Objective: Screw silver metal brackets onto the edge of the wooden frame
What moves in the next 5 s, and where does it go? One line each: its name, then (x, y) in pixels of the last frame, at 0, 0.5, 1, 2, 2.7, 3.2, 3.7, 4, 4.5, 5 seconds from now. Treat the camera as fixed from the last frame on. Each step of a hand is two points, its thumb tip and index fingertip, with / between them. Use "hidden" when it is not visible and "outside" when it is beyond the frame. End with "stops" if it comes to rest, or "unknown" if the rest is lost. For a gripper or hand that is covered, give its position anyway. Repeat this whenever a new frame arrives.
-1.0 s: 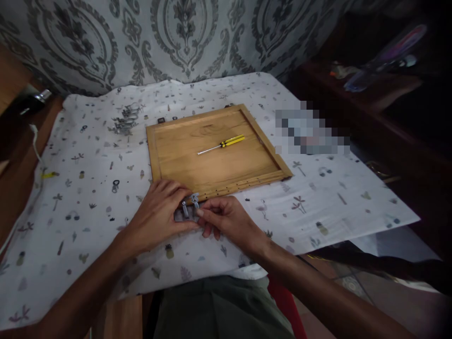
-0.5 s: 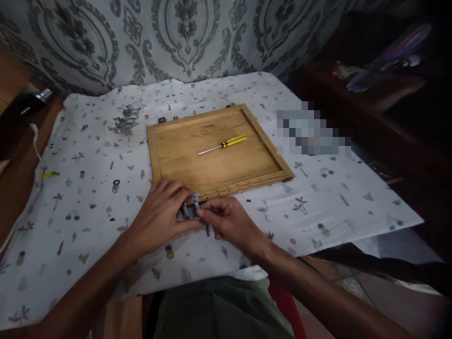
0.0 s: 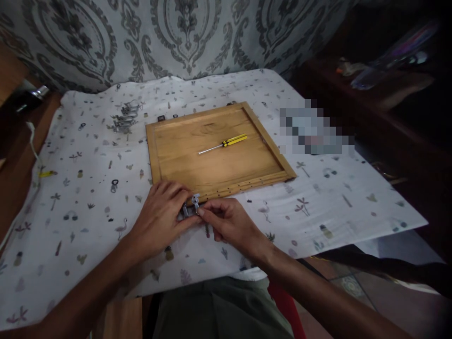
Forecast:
left hand: (199, 214)/(193, 200) (198, 213)/(193, 201) (199, 213)/(193, 202) (199, 214)/(192, 203) (199, 214)/(192, 203) (200, 213)/(192, 201) (198, 214)/(192, 202) (186, 197)/(182, 187) (140, 173)/(145, 168) (120, 156)/(114, 150)
right hand: (196, 210)/(202, 222) (213, 202)/(202, 195) (217, 208)/(199, 201) (211, 210)/(196, 204) (211, 210)/(198, 202) (210, 210)/(198, 204) (209, 210)/(197, 204) (214, 210)/(198, 204) (218, 209)/(196, 204) (222, 209)/(197, 202)

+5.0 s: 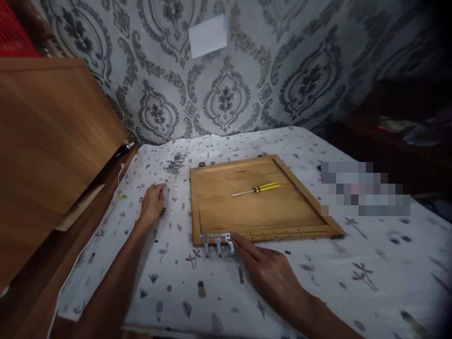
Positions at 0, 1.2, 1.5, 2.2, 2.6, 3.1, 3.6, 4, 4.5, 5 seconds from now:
small dark screw: hidden (169, 181) (187, 190) (228, 233) (229, 234) (229, 235) (199, 211) (183, 198) (167, 185) (197, 202)
left hand: (169, 189)/(165, 184) (167, 181)/(167, 182) (186, 192)/(185, 191) (226, 233)/(226, 236) (226, 233)/(226, 238) (229, 236)/(224, 234) (186, 195)/(184, 195) (165, 180)/(161, 175) (165, 184)/(165, 188) (194, 201)/(192, 203)

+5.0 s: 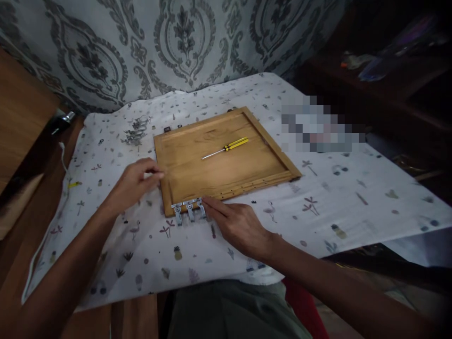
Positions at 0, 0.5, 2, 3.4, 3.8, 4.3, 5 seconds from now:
silver metal bracket with three hooks: (189, 208) (192, 212) (191, 213) (197, 211) (198, 210) (198, 210) (202, 211)
small dark screw: (163, 173) (198, 200) (199, 198) hidden hidden hidden (199, 202)
left hand: (159, 173)/(158, 176) (197, 200)/(189, 207) (195, 196)/(187, 205) (205, 217)/(197, 205) (205, 217)/(198, 206) (206, 220)/(198, 206) (210, 220)/(198, 207)
right hand: (222, 211)/(203, 205) (219, 213)/(201, 203) (217, 214)/(202, 205) (214, 213)/(202, 205) (218, 208)/(202, 201) (233, 157)/(227, 155) (205, 206)/(198, 208)

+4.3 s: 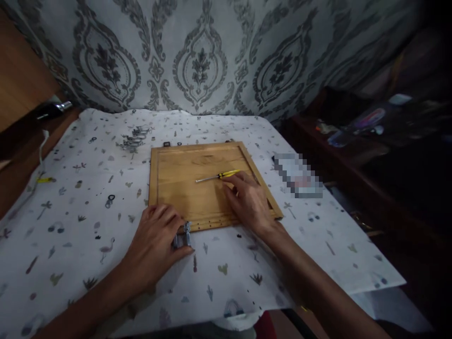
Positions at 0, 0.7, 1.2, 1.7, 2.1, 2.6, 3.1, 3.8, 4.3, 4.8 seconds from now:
right hand: (226, 187)/(220, 183) (192, 234)/(184, 234) (187, 236)/(187, 244) (191, 237)/(186, 236) (190, 275)/(187, 259) (172, 276)/(188, 248) (194, 257)/(195, 251) (197, 271)/(190, 274) (201, 259)/(200, 268) (192, 233)/(190, 232)

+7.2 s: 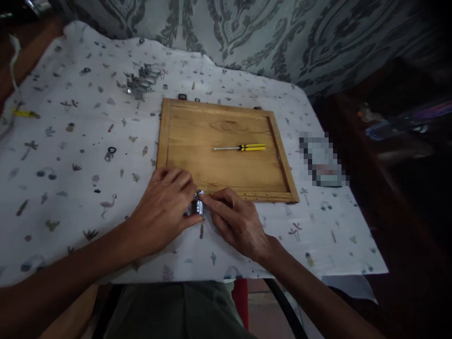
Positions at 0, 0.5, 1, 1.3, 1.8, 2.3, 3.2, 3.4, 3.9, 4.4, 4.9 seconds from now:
right hand: (213, 208)/(197, 199) (214, 209)/(197, 201) (214, 202)/(199, 190) (210, 203)/(198, 193) (216, 203)/(202, 195) (213, 206)/(199, 200) (219, 204)/(203, 194) (216, 206)/(203, 198) (207, 198)/(202, 198) (205, 198)/(199, 201) (207, 203)/(201, 203)

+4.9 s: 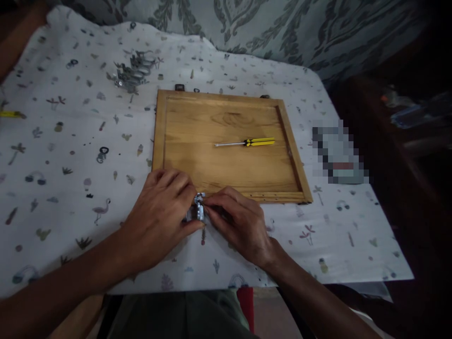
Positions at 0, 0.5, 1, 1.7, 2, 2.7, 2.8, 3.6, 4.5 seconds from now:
right hand: (207, 207)/(202, 207) (207, 203)/(206, 208) (203, 201)/(204, 205) (200, 199)/(203, 204) (201, 199)/(203, 202) (194, 194)/(210, 209) (198, 197)/(211, 210) (211, 212)/(201, 204) (211, 211)/(201, 201)

